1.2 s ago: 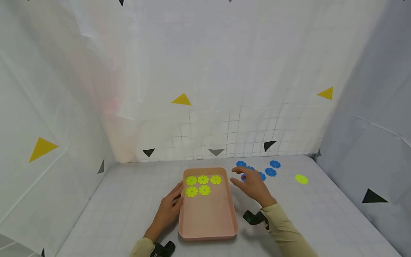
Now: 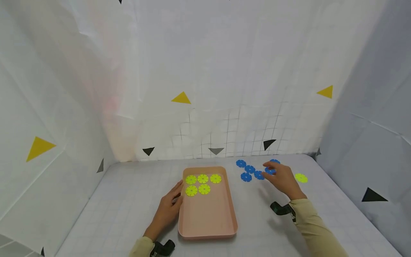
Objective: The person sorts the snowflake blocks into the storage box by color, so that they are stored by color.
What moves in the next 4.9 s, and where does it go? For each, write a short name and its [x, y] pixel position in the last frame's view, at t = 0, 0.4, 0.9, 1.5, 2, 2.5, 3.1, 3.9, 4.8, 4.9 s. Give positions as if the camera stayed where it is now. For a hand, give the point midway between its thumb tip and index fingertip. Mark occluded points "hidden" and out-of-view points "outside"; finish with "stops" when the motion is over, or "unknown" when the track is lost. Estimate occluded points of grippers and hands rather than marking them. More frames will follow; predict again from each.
right hand: [267, 170] [275, 169] [284, 169] [293, 171] [299, 174] [304, 179] stops

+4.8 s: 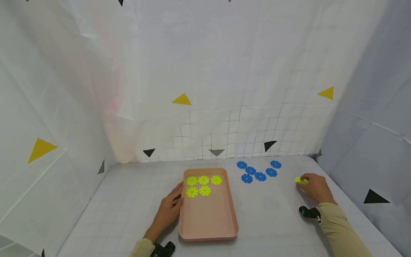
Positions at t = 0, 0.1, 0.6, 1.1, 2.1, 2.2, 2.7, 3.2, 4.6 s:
yellow-green snowflake block: [301, 180] [301, 180] [300, 179] [297, 176] [289, 173] [288, 173] [280, 171] [272, 169] [248, 172]
right hand: [306, 183] [305, 183] [304, 181] [299, 179] [292, 176] [291, 176] [283, 173] [274, 172] [251, 174]

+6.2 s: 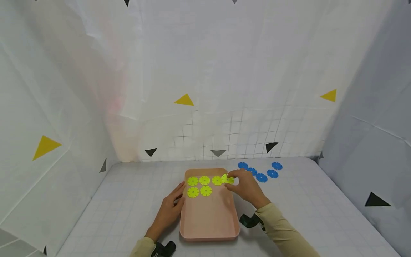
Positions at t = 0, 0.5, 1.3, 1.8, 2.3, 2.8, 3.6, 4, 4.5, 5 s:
yellow-green snowflake block: [227, 180] [222, 183] [219, 187] [219, 188] stops
right hand: [229, 182] [224, 187] [221, 190] [220, 191] [221, 191] [221, 192] [222, 187] [230, 179] [250, 174] [260, 174]

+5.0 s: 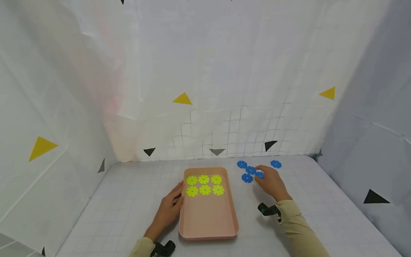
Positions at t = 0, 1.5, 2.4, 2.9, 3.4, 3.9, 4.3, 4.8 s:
blue snowflake block: [260, 175] [263, 179] [262, 176] [259, 175] [253, 174] [250, 175] [245, 175] [242, 177]
right hand: [259, 173] [264, 179] [264, 176] [261, 176] [256, 175] [252, 177] [248, 179] [244, 181]

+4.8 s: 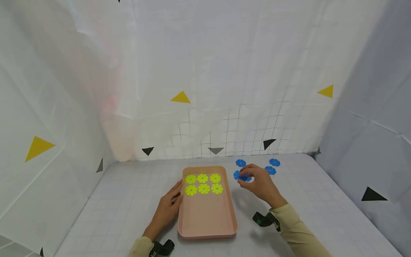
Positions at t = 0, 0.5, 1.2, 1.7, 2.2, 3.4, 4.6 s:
blue snowflake block: [240, 176] [234, 179] [224, 187] [218, 191] [209, 200] [195, 222] [190, 230]
right hand: [242, 180] [236, 185] [226, 191] [220, 194] [211, 202] [197, 224] [196, 230]

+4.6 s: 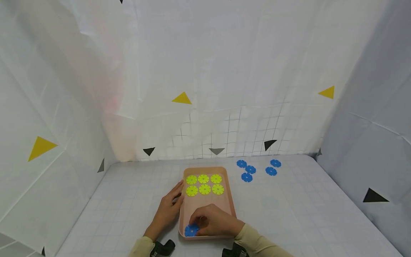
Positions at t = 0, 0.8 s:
right hand: [197, 231] [215, 197]

